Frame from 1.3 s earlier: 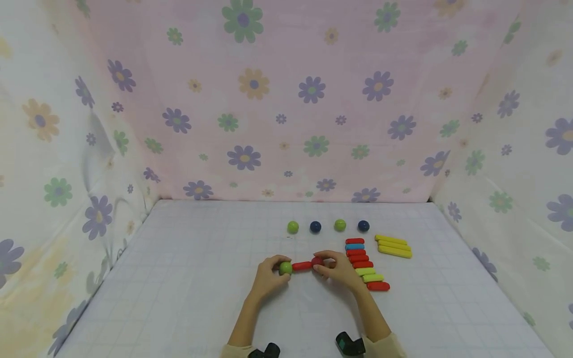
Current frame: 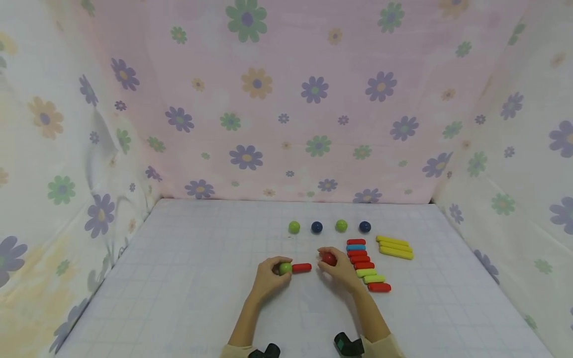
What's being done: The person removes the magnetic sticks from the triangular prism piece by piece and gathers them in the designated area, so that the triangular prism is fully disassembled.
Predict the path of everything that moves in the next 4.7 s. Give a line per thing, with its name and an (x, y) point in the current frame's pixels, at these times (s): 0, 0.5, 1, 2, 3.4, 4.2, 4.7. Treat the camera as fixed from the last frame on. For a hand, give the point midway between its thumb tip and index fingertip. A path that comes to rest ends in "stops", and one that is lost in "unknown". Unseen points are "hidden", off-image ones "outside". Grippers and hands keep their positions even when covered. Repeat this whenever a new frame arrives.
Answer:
green magnetic ball: (286, 268) (286, 268) (286, 269) (268, 272) stops
red magnetic ball: (329, 259) (317, 249) (292, 233) (272, 227) stops
short red magnetic stick: (302, 267) (302, 269) (302, 269) (285, 271) (285, 266) (285, 269) (289, 269)
left hand: (295, 269) (296, 268) (294, 269) (277, 272) stops
right hand: (323, 258) (318, 248) (296, 234) (277, 226) (283, 267) (287, 270) (292, 271)

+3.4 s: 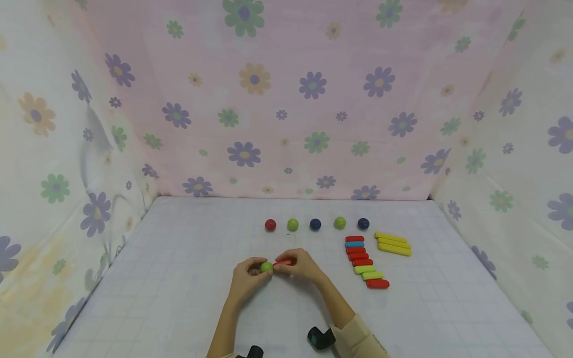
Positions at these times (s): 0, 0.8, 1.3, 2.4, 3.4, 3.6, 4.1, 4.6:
green magnetic ball: (267, 267) (268, 268) (267, 269) (268, 268) (267, 266) (263, 256) (256, 234) (257, 230)
short red magnetic stick: (283, 264) (284, 266) (288, 267) (352, 264) (389, 285) (389, 289) (386, 292) (383, 296)
left hand: (274, 268) (274, 269) (275, 269) (275, 269) (274, 266) (270, 255) (262, 233) (262, 229)
right hand: (282, 265) (285, 267) (290, 269) (359, 265) (399, 282) (399, 286) (396, 290) (396, 294)

